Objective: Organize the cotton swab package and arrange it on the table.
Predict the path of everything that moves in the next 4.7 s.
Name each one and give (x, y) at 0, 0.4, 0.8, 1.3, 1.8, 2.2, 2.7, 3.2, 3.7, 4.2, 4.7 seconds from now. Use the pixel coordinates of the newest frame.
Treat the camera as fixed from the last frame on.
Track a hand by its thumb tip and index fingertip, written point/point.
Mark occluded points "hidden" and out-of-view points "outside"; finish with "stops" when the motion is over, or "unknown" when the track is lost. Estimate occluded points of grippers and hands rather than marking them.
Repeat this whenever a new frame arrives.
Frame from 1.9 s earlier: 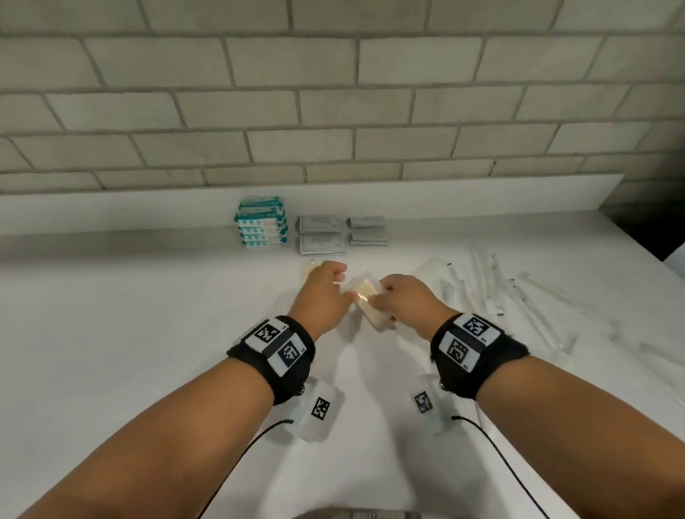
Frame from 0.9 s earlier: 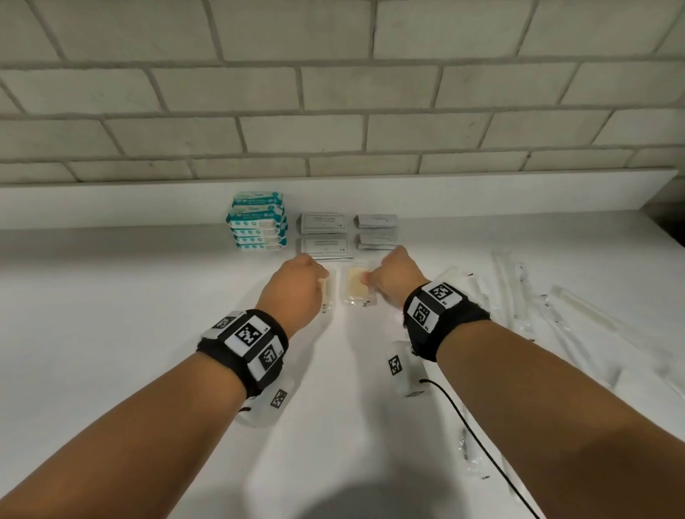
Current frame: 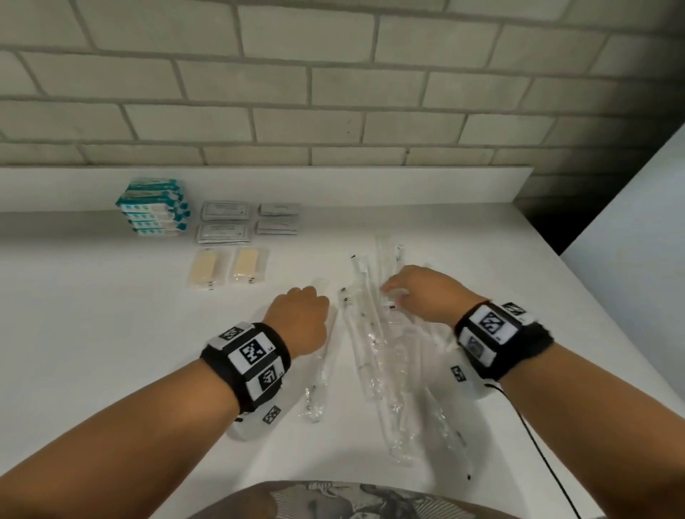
long cotton swab packet: hidden hidden hidden hidden (329, 285) (361, 258) (329, 271) (352, 262) (331, 269) (314, 250) (317, 248)
long cotton swab packet: hidden hidden hidden hidden hidden (402, 243) (354, 269) (381, 259) (373, 250) (352, 256) (339, 248)
left hand: (316, 319)/(320, 314) (345, 355)/(322, 351) (343, 328)/(336, 319) (360, 345)/(354, 351) (337, 293)/(324, 291) (383, 255)/(384, 259) (313, 261)/(339, 244) (365, 258)/(363, 251) (339, 286)/(333, 261) (336, 271)/(322, 257) (331, 288)/(327, 249)
right hand: (400, 294)/(377, 288) (377, 304)/(359, 306) (441, 302)/(462, 302) (362, 286)/(380, 286) (433, 284)/(440, 290) (403, 247)/(408, 253) (361, 252)/(356, 242) (385, 261)/(383, 250) (391, 255)/(387, 255) (357, 268)/(361, 271) (355, 282)/(346, 261)

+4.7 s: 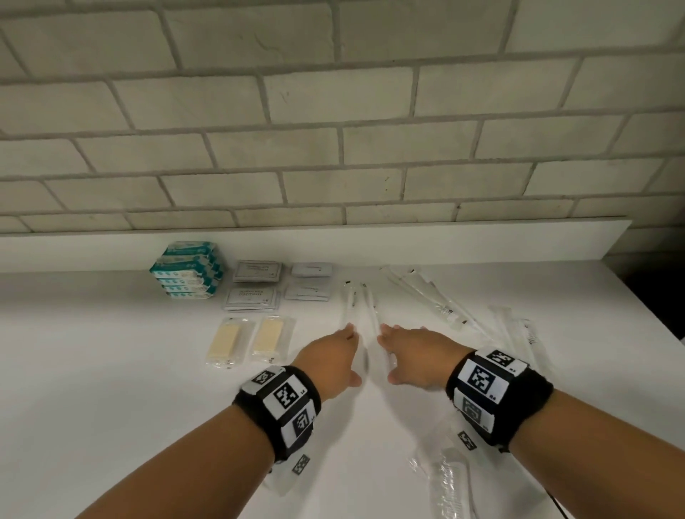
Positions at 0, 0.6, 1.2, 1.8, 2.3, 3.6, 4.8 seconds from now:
long cotton swab packet: (350, 316) (347, 289) (347, 297) stops
long cotton swab packet: (375, 319) (360, 299) stops
long cotton swab packet: (413, 292) (387, 278) (386, 301) (379, 303) (378, 297) stops
long cotton swab packet: (441, 297) (441, 297) (441, 297) (441, 297) (403, 317) (382, 289) (382, 289)
long cotton swab packet: hidden hidden hidden hidden hidden (506, 410) (513, 387)
long cotton swab packet: hidden hidden hidden hidden hidden (554, 396) (590, 372)
left hand: (361, 376)/(359, 324) (358, 350)/(371, 301) (363, 348)/(371, 306) (364, 350)/(372, 300) (384, 350)/(394, 310) (477, 376)/(478, 369) (511, 413)/(487, 414)
right hand: (390, 373)/(380, 339) (398, 290)/(397, 281) (415, 307)/(387, 285) (399, 306)/(391, 279) (404, 309)/(409, 305) (579, 368)/(523, 340) (634, 396)/(651, 407)

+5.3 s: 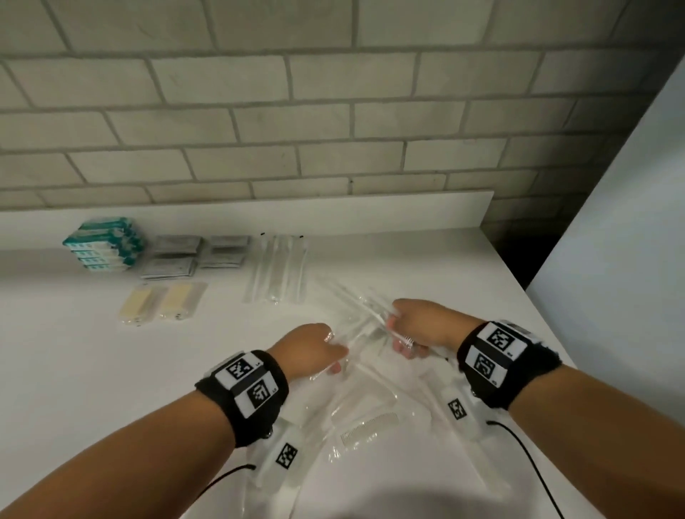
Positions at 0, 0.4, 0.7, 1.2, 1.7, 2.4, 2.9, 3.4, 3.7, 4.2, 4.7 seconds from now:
long cotton swab packet: (359, 330) (329, 258) (328, 263) (330, 261) (333, 257) (317, 258) stops
long cotton swab packet: (375, 311) (346, 257) (349, 272) (354, 266) (356, 267) (337, 266) (329, 257) stops
long cotton swab packet: hidden hidden hidden (375, 248) (375, 248) (375, 248) (385, 251) (352, 278) (344, 272) (341, 257) (341, 257)
long cotton swab packet: hidden hidden (415, 260) (415, 260) (415, 260) (415, 260) (415, 260) (415, 260) (415, 260) (399, 249) (372, 257)
left hand: (342, 345)/(332, 352) (346, 259)/(336, 268) (337, 248)/(336, 266) (358, 292)/(347, 274) (327, 284)/(327, 266) (331, 297)/(331, 269) (334, 301)/(336, 271) (332, 297)/(333, 266) (333, 298)/(333, 264) (347, 301)/(353, 272) (345, 299)/(352, 271)
right hand: (390, 317)/(385, 327) (348, 261)/(358, 266) (351, 273)/(352, 268) (363, 282)/(361, 277) (369, 287)/(366, 284) (344, 286)/(341, 284) (392, 267)/(386, 258) (372, 265)/(355, 251) (352, 283)/(342, 266) (413, 260)/(412, 259) (364, 274)/(381, 261)

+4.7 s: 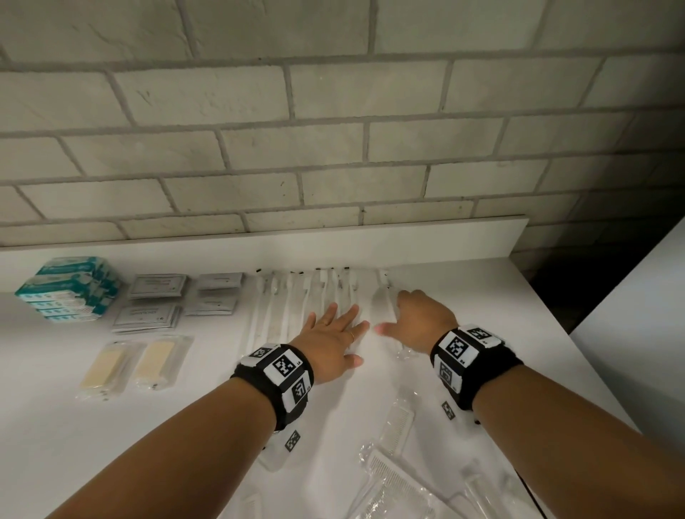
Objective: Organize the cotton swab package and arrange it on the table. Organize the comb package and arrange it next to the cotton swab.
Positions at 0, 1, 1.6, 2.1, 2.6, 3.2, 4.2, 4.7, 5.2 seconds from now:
long cotton swab packet: (392, 305) (364, 300) (359, 286) stops
white comb in clear wrapper: hidden hidden hidden (429, 510) (298, 500) outside (415, 323) (432, 302) (421, 312)
white comb in clear wrapper: hidden hidden hidden (500, 513) (375, 513) outside (474, 330) (462, 309) (441, 325)
left hand: (360, 357)/(366, 319) (357, 355)/(357, 310) (365, 364)/(364, 322) (391, 498)/(393, 484) outside/(237, 506) outside (423, 327)/(426, 330) (414, 287)/(427, 290) (434, 331)/(416, 299)
right hand: (381, 324)/(400, 305) (366, 324)/(365, 299) (402, 343)/(402, 320) outside/(516, 504) outside/(377, 504) outside/(339, 501) (470, 328)/(467, 328) (459, 305)/(459, 297) (445, 341)/(432, 310)

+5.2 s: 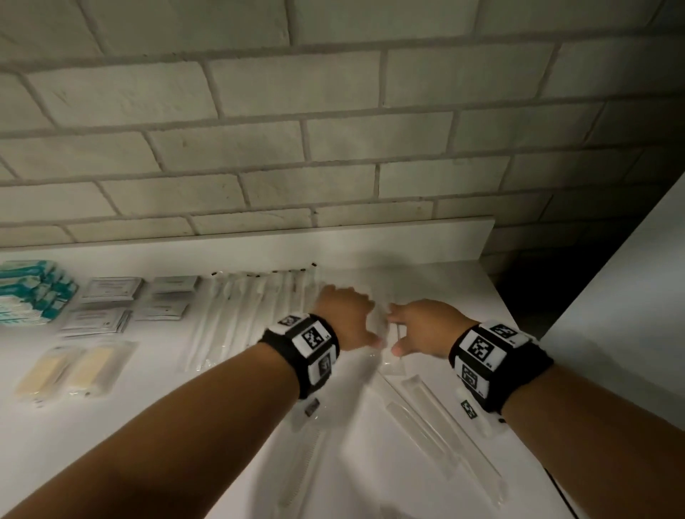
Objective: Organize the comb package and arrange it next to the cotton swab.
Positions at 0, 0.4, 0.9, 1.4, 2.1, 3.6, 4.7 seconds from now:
white comb in clear wrapper: (372, 319) (349, 316) hidden hidden hidden hidden (344, 311)
white comb in clear wrapper: (393, 334) (371, 329) (367, 315) stops
white comb in clear wrapper: (415, 425) (415, 425) (394, 425) (390, 301) (388, 320) stops
white comb in clear wrapper: (458, 437) (458, 437) (458, 437) (458, 437) (458, 437) (410, 321) (409, 320)
white comb in clear wrapper: (302, 471) (302, 471) (302, 471) (302, 471) (302, 471) (302, 471) (323, 468)
left hand: (382, 341)/(371, 304) (354, 336)/(345, 302) (355, 340)/(339, 313) (359, 338)/(349, 303) (374, 332)/(366, 303) (396, 337)/(386, 305) (316, 498)/(303, 450)
right hand: (393, 351)/(386, 317) (374, 344)/(363, 310) (364, 402)/(364, 366) (388, 285)/(391, 282) (407, 364)/(421, 345) (414, 324)/(398, 287) outside

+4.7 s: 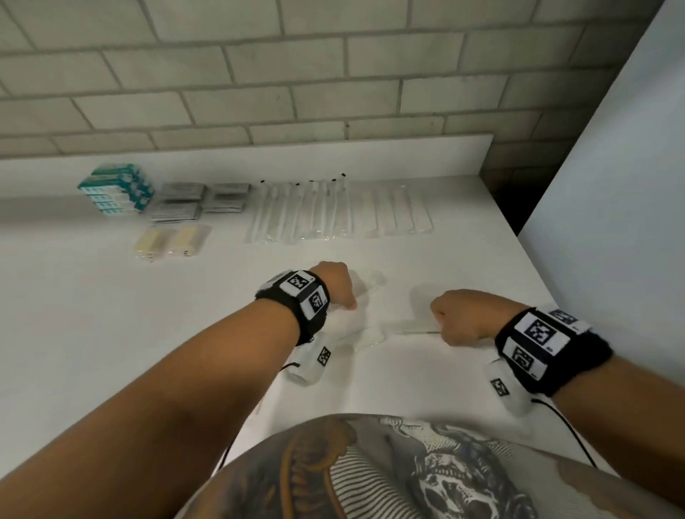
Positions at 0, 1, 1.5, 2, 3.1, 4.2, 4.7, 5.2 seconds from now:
white comb in clear wrapper: (359, 294) (286, 334) (409, 270) (433, 210) (425, 212) (433, 198) stops
white comb in clear wrapper: (407, 330) (346, 320) (451, 294) (453, 212) (415, 274) (462, 223) (455, 216) (454, 210)
left hand: (356, 305)/(344, 285) (287, 357)/(279, 323) (429, 268)/(411, 259) (435, 196)/(431, 192) (418, 217)/(421, 209) (444, 222)/(433, 210) stops
right hand: (450, 329)/(449, 330) (377, 340)/(374, 322) (449, 284)/(465, 267) (455, 211)/(455, 204) (431, 267)/(417, 254) (471, 225)/(456, 202) (468, 213)/(448, 193) (448, 293)/(463, 279)

